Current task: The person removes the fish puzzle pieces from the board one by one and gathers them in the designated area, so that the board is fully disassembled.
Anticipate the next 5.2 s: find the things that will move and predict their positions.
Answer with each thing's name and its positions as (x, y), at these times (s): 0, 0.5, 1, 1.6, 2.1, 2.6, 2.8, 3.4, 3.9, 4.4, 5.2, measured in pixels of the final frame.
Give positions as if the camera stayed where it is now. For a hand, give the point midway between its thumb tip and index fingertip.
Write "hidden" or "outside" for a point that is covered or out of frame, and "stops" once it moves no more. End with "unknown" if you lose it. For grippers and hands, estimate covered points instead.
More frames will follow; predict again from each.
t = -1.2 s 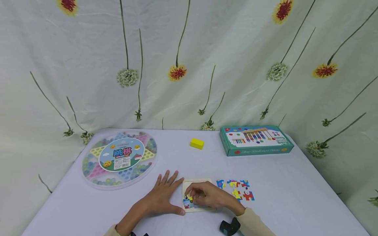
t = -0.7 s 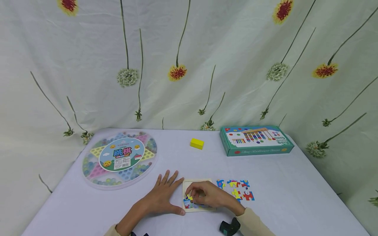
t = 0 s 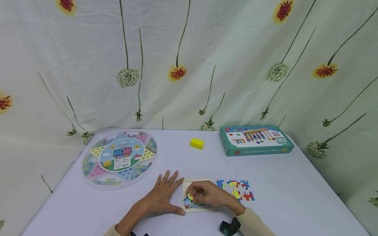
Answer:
blue and yellow puzzle piece with red crab: (188, 203) (189, 202) (200, 198) (217, 201) (226, 206) (227, 209) stops
right hand: (182, 197) (183, 196) (195, 193) (212, 197) (220, 201) (220, 205) (220, 205) (221, 206) (221, 206) (221, 204) (210, 187)

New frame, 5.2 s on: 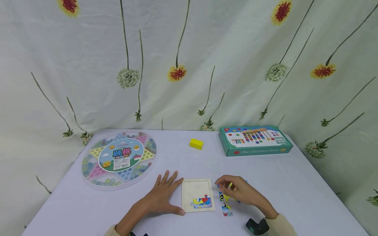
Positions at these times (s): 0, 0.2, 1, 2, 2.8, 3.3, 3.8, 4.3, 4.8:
puzzle piece with yellow fish belly: (197, 203) (197, 203) (197, 203) (198, 203) (198, 203) (198, 203) (197, 203) (197, 201) (199, 196)
right hand: (210, 187) (204, 186) (193, 198) (193, 201) (194, 201) (193, 202) (194, 201) (193, 199) (195, 193)

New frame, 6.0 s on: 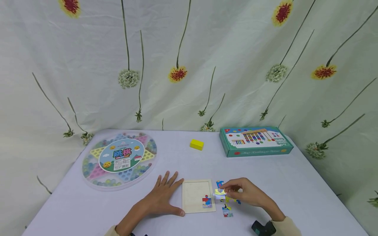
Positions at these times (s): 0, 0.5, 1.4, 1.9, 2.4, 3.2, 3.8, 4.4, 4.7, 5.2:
puzzle piece with yellow fish belly: (220, 194) (233, 196) (244, 208) (242, 210) stops
right hand: (216, 192) (229, 193) (239, 205) (238, 206) (238, 207) (236, 203) (217, 192) (200, 196) (200, 199) (200, 200)

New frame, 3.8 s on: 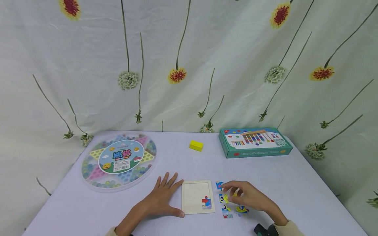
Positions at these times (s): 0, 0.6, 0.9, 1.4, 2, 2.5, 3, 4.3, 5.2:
blue puzzle piece with red fin: (206, 203) (206, 203) (206, 203) (206, 203) (207, 204) (206, 203) (206, 203) (207, 202) (221, 202)
right hand: (216, 193) (200, 197) (199, 200) (200, 201) (200, 199) (199, 199) (199, 201) (200, 196) (215, 197)

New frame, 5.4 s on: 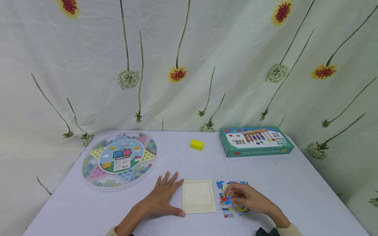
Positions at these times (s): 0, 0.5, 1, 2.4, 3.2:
blue puzzle piece with red fin: (226, 201) (240, 204) (252, 207) (256, 210) (256, 210)
right hand: (219, 197) (233, 200) (245, 202) stops

